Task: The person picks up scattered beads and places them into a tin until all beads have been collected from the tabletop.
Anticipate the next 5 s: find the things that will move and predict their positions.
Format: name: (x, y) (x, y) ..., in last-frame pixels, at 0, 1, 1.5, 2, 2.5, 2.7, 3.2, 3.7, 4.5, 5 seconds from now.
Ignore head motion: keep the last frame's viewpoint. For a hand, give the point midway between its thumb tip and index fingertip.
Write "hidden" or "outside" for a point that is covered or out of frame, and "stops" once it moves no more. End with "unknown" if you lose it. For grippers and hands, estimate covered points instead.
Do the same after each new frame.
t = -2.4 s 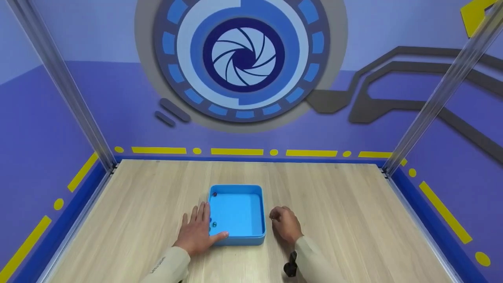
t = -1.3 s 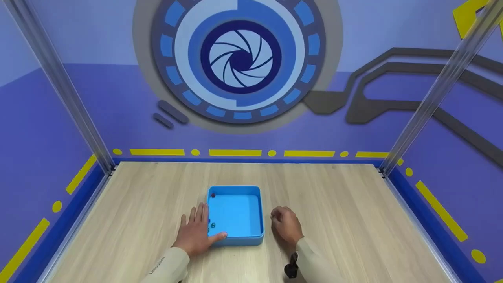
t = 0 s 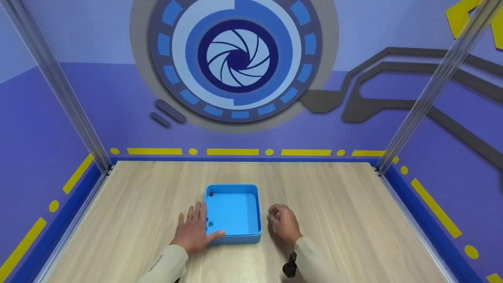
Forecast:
small dark glass bead: hidden (266, 213) (266, 212) (265, 211) (265, 210) (265, 209) (263, 208) (260, 207) (257, 207) (254, 207)
right hand: (272, 217) (268, 216) (268, 216) (268, 215) (267, 213) (267, 213) (265, 212) (262, 210) (259, 210) (256, 210)

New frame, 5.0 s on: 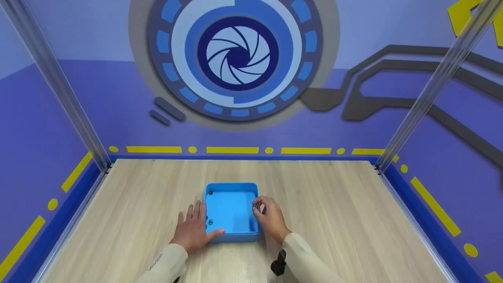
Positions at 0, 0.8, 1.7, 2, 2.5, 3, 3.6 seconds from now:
small dark glass bead: (254, 205) (249, 205) (244, 205) (242, 205) (240, 205) (237, 206) (225, 218)
right hand: (256, 209) (251, 209) (246, 209) (244, 208) (241, 209) (238, 210) (237, 209)

